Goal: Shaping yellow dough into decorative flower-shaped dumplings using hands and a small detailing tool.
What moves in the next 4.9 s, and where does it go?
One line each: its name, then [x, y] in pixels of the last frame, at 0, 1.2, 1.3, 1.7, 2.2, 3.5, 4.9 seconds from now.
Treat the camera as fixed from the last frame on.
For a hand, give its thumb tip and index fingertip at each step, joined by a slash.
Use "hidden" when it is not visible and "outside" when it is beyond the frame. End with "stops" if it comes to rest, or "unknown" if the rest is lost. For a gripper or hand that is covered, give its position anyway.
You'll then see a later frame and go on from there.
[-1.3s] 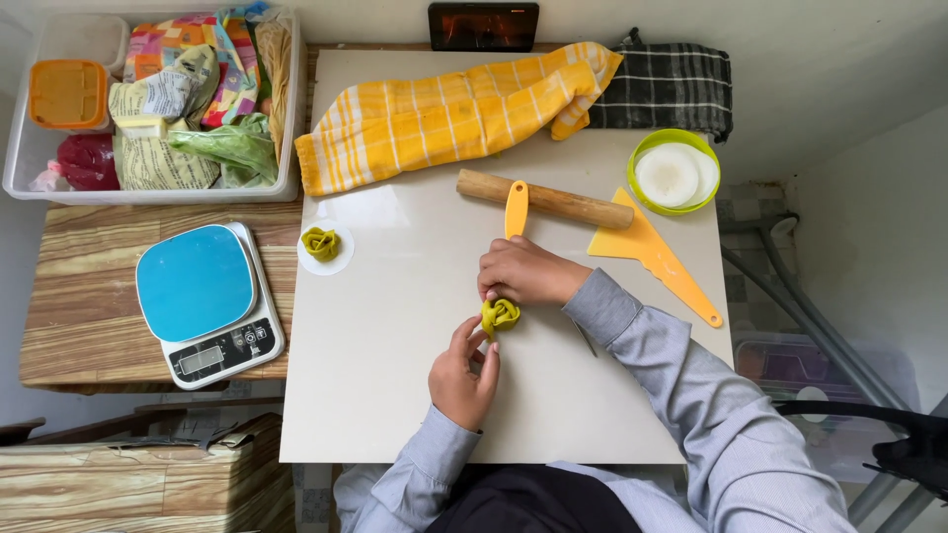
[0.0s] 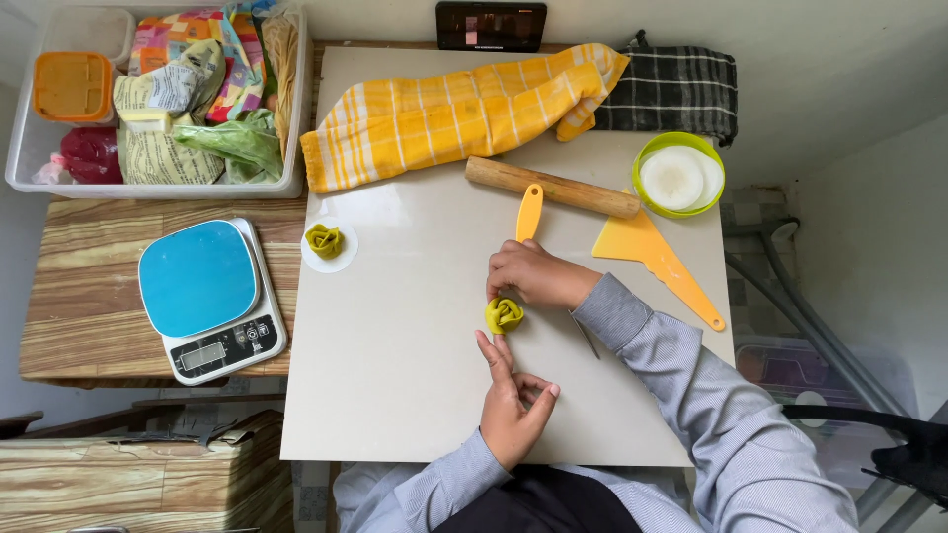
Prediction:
small orange plastic scraper: [526, 228] [527, 228] [531, 230] [537, 244] [543, 252] stops
left hand: [553, 387]/[475, 336] [556, 389]/[479, 336] [556, 390]/[479, 337] [556, 390]/[481, 336] [526, 391]/[474, 341] [548, 400]/[485, 337] [547, 392]/[480, 336]
right hand: [510, 288]/[494, 302] [513, 293]/[492, 309] [518, 294]/[494, 308] [509, 282]/[487, 292] [517, 356]/[516, 320] [507, 336]/[516, 302] [504, 331]/[512, 305]

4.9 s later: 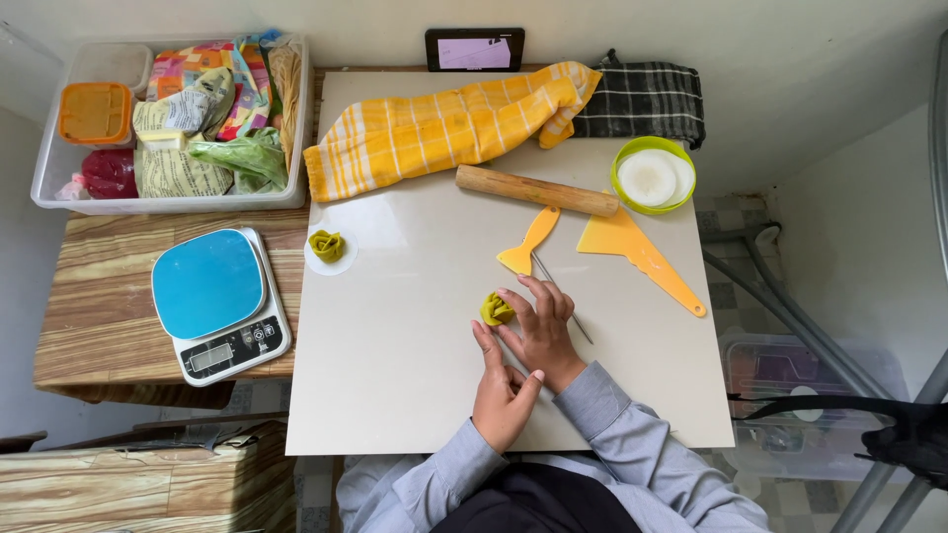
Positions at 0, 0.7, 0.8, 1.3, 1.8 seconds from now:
right hand: [496, 320]/[502, 293] [514, 326]/[514, 295] [517, 327]/[517, 295] [518, 325]/[521, 293] [518, 318]/[523, 288]

